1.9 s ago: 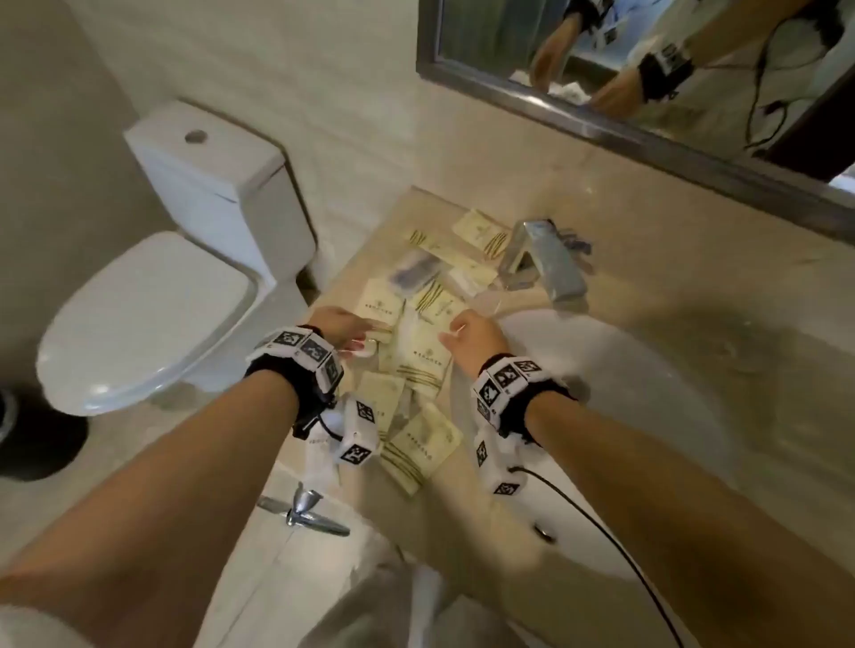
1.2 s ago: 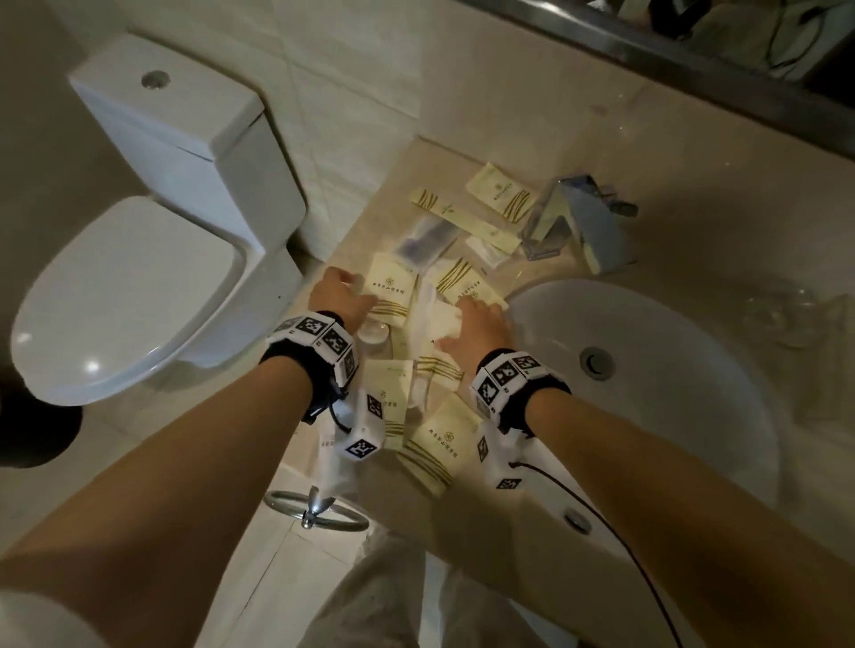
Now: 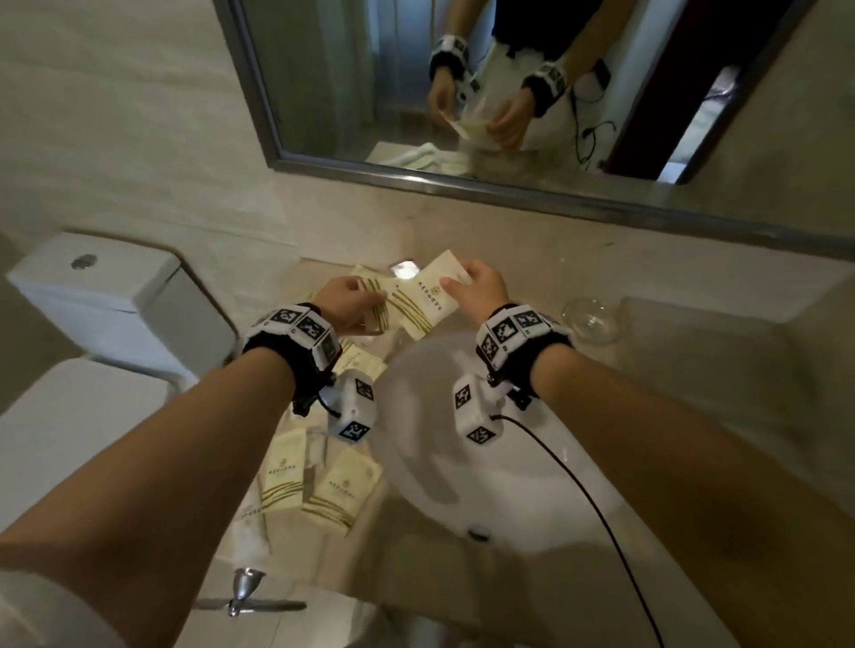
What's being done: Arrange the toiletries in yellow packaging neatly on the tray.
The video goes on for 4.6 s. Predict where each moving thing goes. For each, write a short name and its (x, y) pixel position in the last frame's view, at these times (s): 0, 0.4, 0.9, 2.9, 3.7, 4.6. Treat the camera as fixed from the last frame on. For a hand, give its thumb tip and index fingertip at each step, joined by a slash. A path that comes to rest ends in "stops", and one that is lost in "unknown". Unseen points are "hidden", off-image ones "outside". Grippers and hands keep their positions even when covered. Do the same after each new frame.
yellow striped sachet: (371, 302) (566, 330) (625, 361) (653, 383) (662, 372) (716, 375)
yellow striped sachet: (429, 293) (596, 340) (645, 370) (661, 393) (694, 425) (687, 418)
clear plastic tray: (708, 361) (708, 361) (708, 361) (716, 407) (724, 400) (724, 400)
left hand: (387, 295)/(387, 298) (570, 337)/(562, 327) (621, 364)/(610, 356) (636, 381)/(628, 371) (629, 366)/(618, 356) (659, 381)/(656, 362)
right hand: (444, 280)/(450, 276) (630, 328)/(628, 331) (775, 418)/(713, 420) (746, 490)/(762, 497) (710, 443)/(714, 447) (715, 402)/(706, 424)

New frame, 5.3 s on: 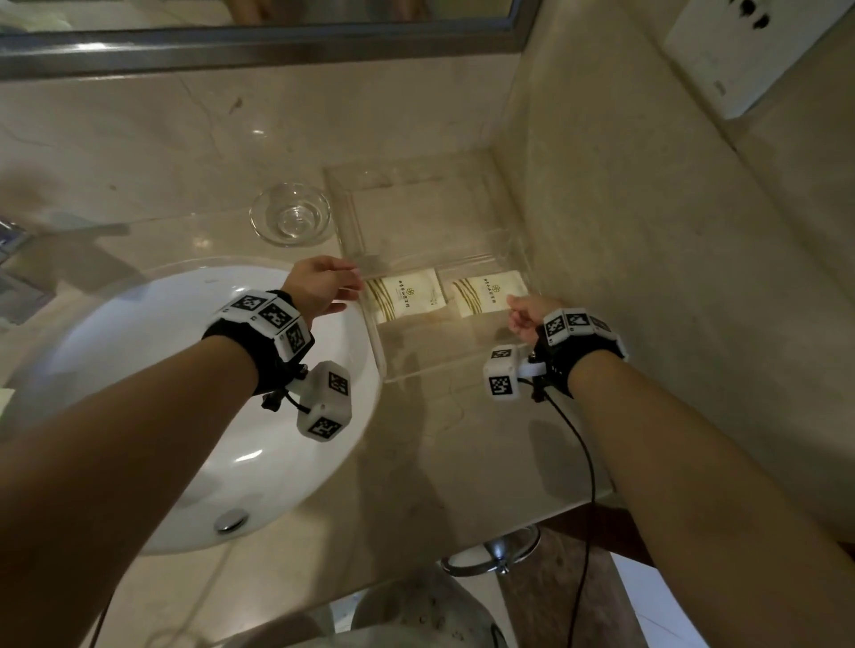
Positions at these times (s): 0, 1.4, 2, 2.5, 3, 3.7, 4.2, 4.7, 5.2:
yellow striped sachet: (489, 293) (483, 275) stops
yellow striped sachet: outside outside outside outside outside outside outside (264, 319) (401, 284)
yellow striped sachet: hidden hidden outside outside outside outside outside (225, 386) (361, 337)
left hand: (360, 278)/(361, 270) outside outside outside outside outside outside (219, 328)/(220, 342) (361, 291)/(357, 295)
right hand: (503, 303)/(513, 307) (111, 338)/(95, 354) outside/(31, 386) outside outside outside outside (280, 305)/(284, 292) (419, 305)/(416, 296)

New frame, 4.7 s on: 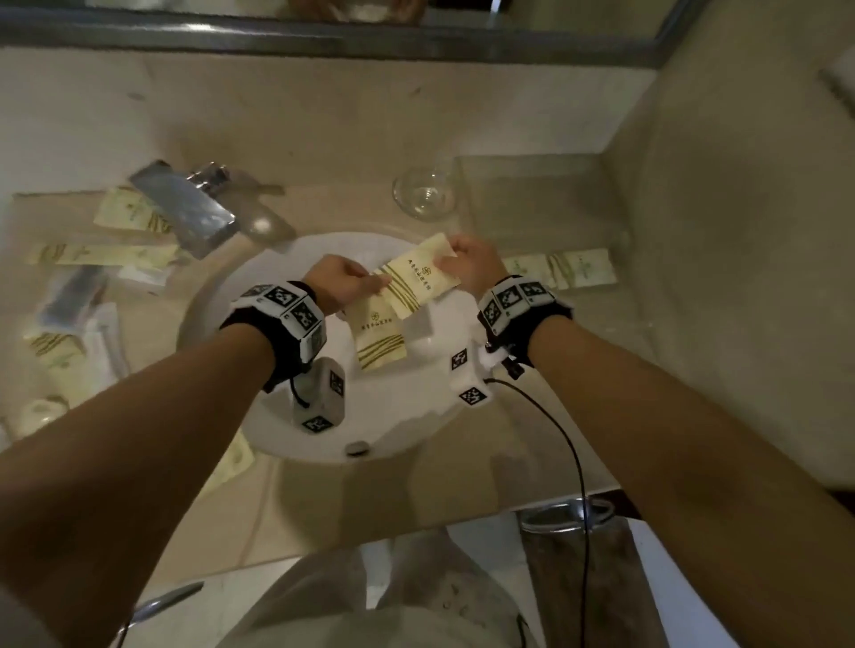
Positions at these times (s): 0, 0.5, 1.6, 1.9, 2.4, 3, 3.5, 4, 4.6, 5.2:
yellow striped sachet: (418, 274) (538, 257) (519, 263) stops
yellow striped sachet: (375, 329) (490, 302) (495, 275) (541, 265) (585, 267) stops
yellow striped sachet: (228, 461) (228, 461) (228, 461) (228, 461) (228, 461) (228, 461) (228, 461) (210, 459) (152, 316) (134, 151)
left hand: (391, 274)/(380, 289) (502, 260)/(492, 265) (502, 235)/(495, 222) (534, 230)/(538, 228) (509, 236)/(514, 237) (463, 221)/(466, 224) (187, 283)/(190, 287) (41, 445)/(54, 442) (52, 333)/(50, 336) (101, 216)/(103, 214)
right hand: (437, 262)/(435, 253) (549, 278)/(547, 271) (522, 258)/(517, 275) (544, 276)/(548, 277) (584, 279)/(584, 288) (540, 219)/(540, 251) (252, 300)/(260, 319) (194, 448)/(213, 412) (144, 303)/(156, 307) (135, 134)/(139, 142)

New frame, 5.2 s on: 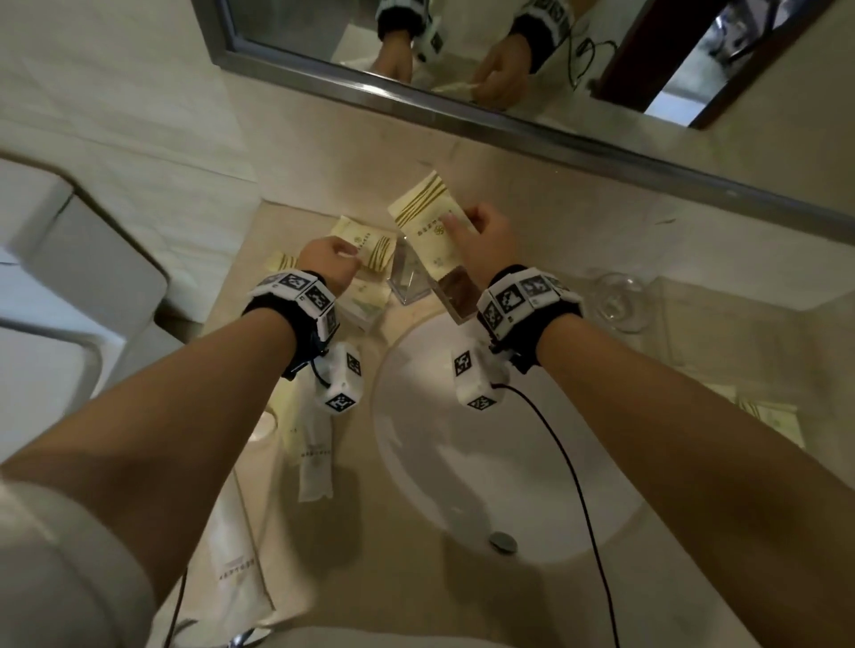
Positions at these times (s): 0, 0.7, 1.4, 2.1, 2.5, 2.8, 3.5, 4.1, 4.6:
yellow striped sachet: (433, 224) (415, 219) (438, 228) (625, 309) (751, 389) (744, 442) (696, 405) stops
yellow striped sachet: (363, 244) (363, 239) (366, 202) (562, 247) (649, 315) (643, 346) (608, 349) (678, 390) (708, 409)
left hand: (360, 258)/(353, 251) (374, 260)/(335, 238) (373, 223)/(354, 202) (599, 284)/(584, 272) (706, 344)/(691, 340) (707, 376)/(691, 358) (682, 383)/(662, 351) (749, 422)/(772, 407) (732, 403)/(749, 399)
right hand: (445, 214)/(446, 222) (426, 208)/(435, 214) (448, 234)/(449, 221) (637, 305)/(626, 297) (753, 404)/(767, 406) (755, 450)/(768, 465) (729, 408)/(711, 419) (767, 430)/(789, 449) (794, 449)/(814, 476)

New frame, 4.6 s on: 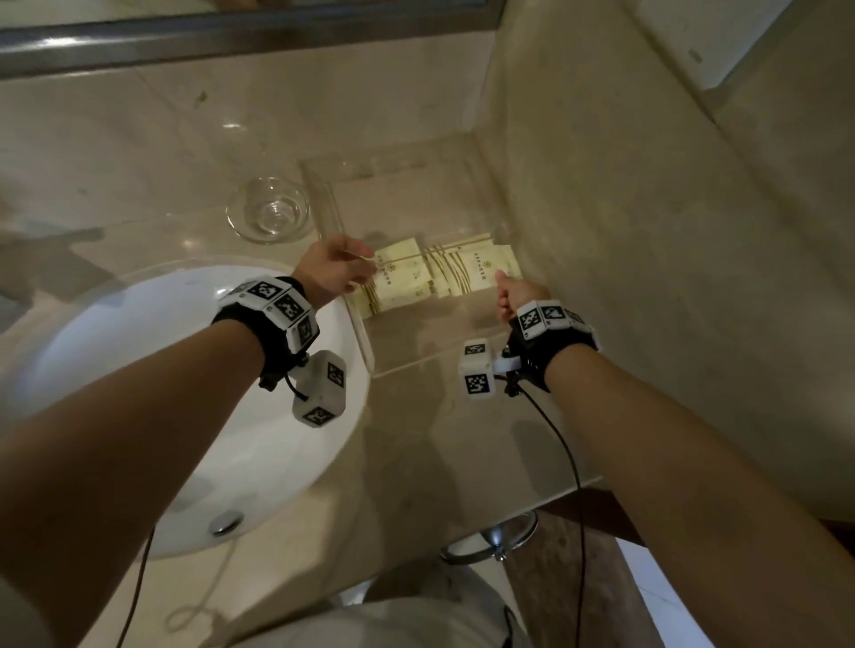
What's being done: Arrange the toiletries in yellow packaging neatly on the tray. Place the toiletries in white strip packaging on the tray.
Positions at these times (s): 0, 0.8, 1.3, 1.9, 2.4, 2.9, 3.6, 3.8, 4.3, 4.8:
long yellow packet: outside outside outside outside outside outside outside outside outside (139, 207)
left hand: (372, 266)/(372, 256) (297, 255)/(302, 251) (7, 350)/(0, 359) outside outside outside outside outside outside outside
right hand: (492, 276)/(502, 294) (467, 255)/(459, 270) (158, 338)/(141, 348) outside outside outside outside outside outside (209, 228)/(210, 226)

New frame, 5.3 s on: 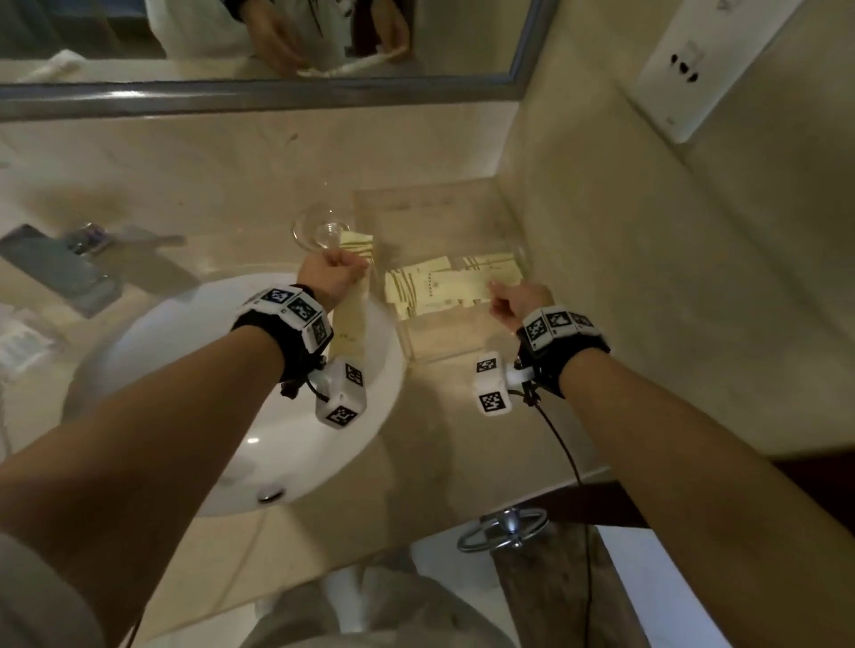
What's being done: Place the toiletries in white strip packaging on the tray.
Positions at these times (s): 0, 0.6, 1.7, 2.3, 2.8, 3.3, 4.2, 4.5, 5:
long yellow packet: (448, 287) (459, 322) (423, 328) hidden hidden hidden hidden hidden hidden
long yellow packet: (351, 297) (358, 326) (420, 279) (468, 318) (452, 325) (454, 310) stops
left hand: (365, 272)/(369, 269) (365, 293)/(372, 291) (398, 252)/(382, 237) (397, 291)/(391, 298) (363, 288)/(364, 294) (175, 281)/(171, 291) outside outside outside
right hand: (488, 284)/(500, 283) (495, 325)/(509, 308) (439, 308)/(437, 313) (506, 307)/(506, 319) (493, 300)/(496, 298) (336, 280)/(332, 281) outside/(18, 460) outside/(10, 470) outside/(20, 431)

